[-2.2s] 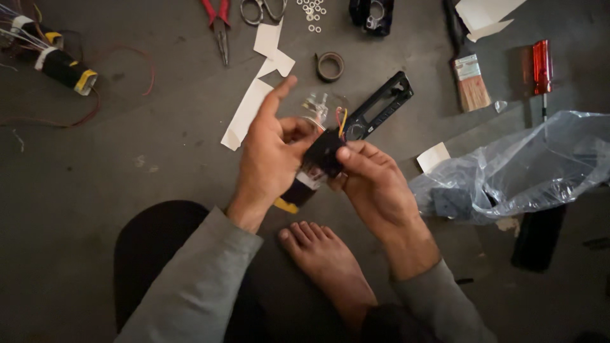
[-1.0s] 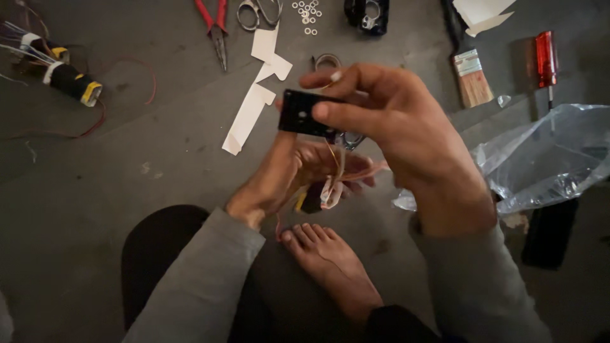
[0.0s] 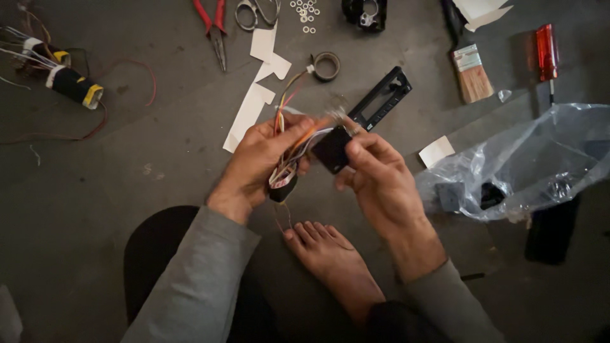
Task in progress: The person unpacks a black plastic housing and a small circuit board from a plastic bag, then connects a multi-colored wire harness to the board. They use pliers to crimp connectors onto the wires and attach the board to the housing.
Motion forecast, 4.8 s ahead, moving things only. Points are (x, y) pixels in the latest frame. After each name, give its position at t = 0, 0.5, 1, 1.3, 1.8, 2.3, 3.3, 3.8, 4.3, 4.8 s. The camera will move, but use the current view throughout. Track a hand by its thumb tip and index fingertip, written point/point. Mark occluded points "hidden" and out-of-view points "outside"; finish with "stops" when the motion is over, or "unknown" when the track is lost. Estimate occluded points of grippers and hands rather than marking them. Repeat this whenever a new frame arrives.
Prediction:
small black square plate with holes: (334, 150) (348, 151) (356, 156) (349, 161) (435, 119) (420, 122) (396, 126) stops
multi-colored wire harness with taped board and potentiometers: (282, 181) (296, 190) (321, 165) (312, 126) (241, 181) (264, 190) (305, 206) (307, 193) (326, 150) (340, 144)
left hand: (304, 122)/(314, 124) (316, 134)/(317, 147) (261, 96)/(260, 90) (346, 170)/(359, 118) (258, 112)/(260, 105) (290, 124)/(298, 129) (332, 133)/(331, 158) (340, 147)/(350, 140) (343, 156)/(356, 133) (350, 151)/(352, 127)
right hand: (358, 144)/(354, 145) (373, 145)/(361, 143) (385, 151)/(377, 148) (378, 154)/(368, 149) (446, 134)/(444, 127) (429, 141)/(430, 133) (409, 141)/(406, 136) (408, 142)/(405, 134) (401, 146)/(401, 136) (397, 146)/(399, 138)

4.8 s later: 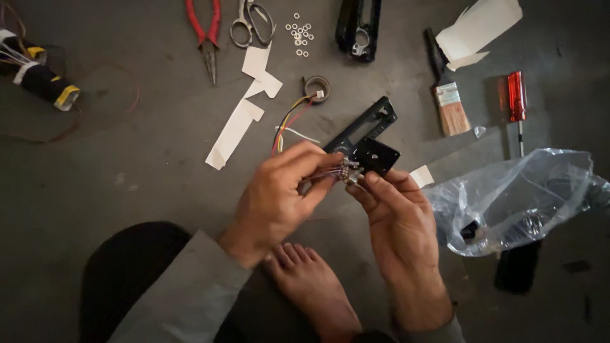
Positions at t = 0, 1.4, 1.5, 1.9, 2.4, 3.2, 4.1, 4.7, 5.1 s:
small black square plate with holes: (375, 157) (364, 159) (362, 159) (356, 162) (365, 169) (363, 160) (364, 161) (369, 169) (369, 169)
multi-colored wire harness with taped board and potentiometers: (324, 172) (321, 179) (321, 179) (323, 181) (338, 179) (340, 171) (334, 168) (335, 175) (335, 177)
left hand: (333, 180)/(337, 157) (333, 181)/(326, 172) (331, 181)/(327, 170) (334, 182)/(329, 172) (336, 189)/(333, 175) (335, 182)/(333, 176) (334, 181)/(337, 173) (344, 196)/(341, 185) (343, 197)/(340, 186)
right hand: (379, 177)/(381, 169) (371, 182)/(374, 172) (369, 182)/(371, 172) (366, 183)/(365, 175) (368, 184)/(366, 167) (364, 179)/(359, 170) (358, 183)/(359, 167) stops

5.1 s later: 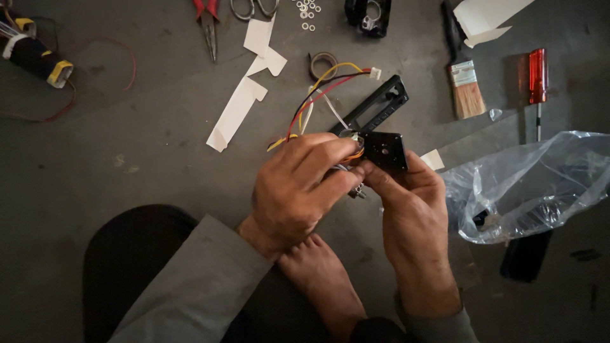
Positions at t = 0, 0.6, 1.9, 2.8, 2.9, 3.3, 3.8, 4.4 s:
small black square plate with holes: (385, 152) (387, 148) (361, 126) (368, 127) (368, 127) (370, 129) (368, 133) (337, 147)
multi-colored wire harness with taped board and potentiometers: (350, 159) (351, 156) (342, 146) (338, 144) (338, 143) (339, 144) (339, 145) (317, 153)
left hand: (358, 180)/(355, 169) (361, 173)/(357, 165) (336, 148)/(344, 144) (337, 160)/(343, 156) (336, 160)/(343, 156) (338, 159)/(341, 161) (338, 158)/(339, 164) (309, 174)/(314, 164)
right hand: (368, 166)/(369, 151) (370, 166)/(370, 148) (376, 151)/(374, 136) (375, 161)/(374, 153) (375, 160)/(376, 155) (376, 165)/(379, 158) (372, 168)/(374, 159) (354, 180)/(360, 168)

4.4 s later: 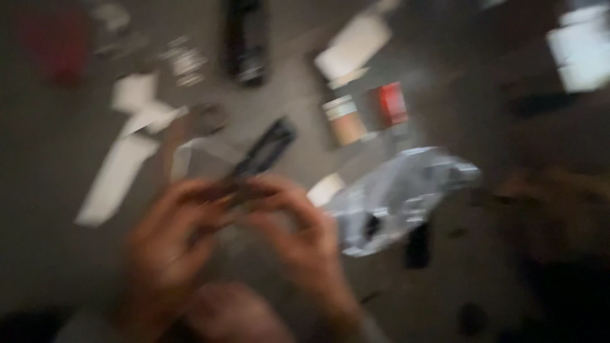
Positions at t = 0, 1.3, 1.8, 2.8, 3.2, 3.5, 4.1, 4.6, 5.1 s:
small black square plate with holes: (234, 193) (221, 184) (216, 184) (133, 84) (111, 70) (74, 62) (99, 63) (82, 55) (77, 63)
multi-colored wire harness with taped board and potentiometers: (214, 202) (212, 224) (213, 229) (163, 165) (152, 149) (132, 144) (135, 148) (111, 156) (104, 167)
small silver nut: hidden hidden hidden hidden hidden hidden hidden (125, 74) (110, 101)
left hand: (210, 224)/(213, 214) (205, 215)/(210, 207) (210, 207)/(210, 168) (144, 109)/(130, 73) (113, 90)/(113, 60) (77, 81)/(87, 48) (93, 83)/(104, 47) (71, 89)/(111, 47) (59, 106)/(104, 51)
right hand: (254, 221)/(258, 209) (234, 223)/(235, 205) (229, 219)/(229, 197) (229, 46)/(227, 39) (209, 51)/(206, 44) (210, 54)/(208, 50) (191, 60)/(197, 52) (131, 84)/(135, 72) (119, 109)/(116, 99)

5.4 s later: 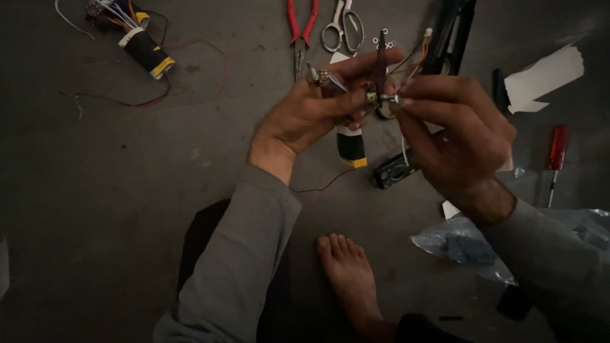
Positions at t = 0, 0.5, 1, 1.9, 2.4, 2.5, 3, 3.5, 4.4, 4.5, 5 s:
small black square plate with holes: (381, 67) (382, 66) (378, 71) (373, 65) (365, 67) (378, 52) (371, 71) (376, 61) stops
multi-colored wire harness with taped board and potentiometers: (351, 146) (352, 148) (350, 147) (345, 141) (338, 140) (342, 128) (340, 138) (347, 132) (352, 132) stops
small silver nut: (397, 99) (390, 97) (383, 88) (376, 82) hidden hidden hidden (377, 83) (376, 76) stops
left hand: (366, 98)/(391, 61) (366, 94)/(392, 65) (359, 89)/(382, 42) (355, 79)/(369, 44) (350, 79)/(367, 44) (363, 62)/(382, 34) (360, 84)/(374, 53) (362, 71)/(381, 41) (359, 66)/(384, 30) (360, 66)/(382, 30) (362, 64)/(388, 33)
right hand: (392, 108)/(408, 101) (386, 100)/(401, 95) (387, 98)/(397, 81) (384, 90)/(386, 77) (372, 88)/(375, 80) (382, 77)/(388, 70) (372, 99)/(375, 90) (381, 87)/(383, 79) (379, 83)/(383, 70) (379, 83)/(382, 72) (385, 82)/(386, 68)

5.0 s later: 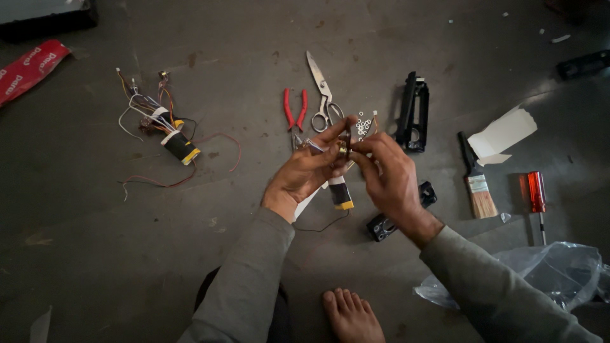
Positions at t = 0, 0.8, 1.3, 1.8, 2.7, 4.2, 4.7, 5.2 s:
right hand: (357, 155)/(355, 145) (351, 159)/(352, 148) (349, 159)/(349, 147) (350, 160)/(351, 152) (351, 162)/(352, 151) (348, 161)/(352, 151) (349, 162)/(352, 145) (342, 161)/(352, 152)

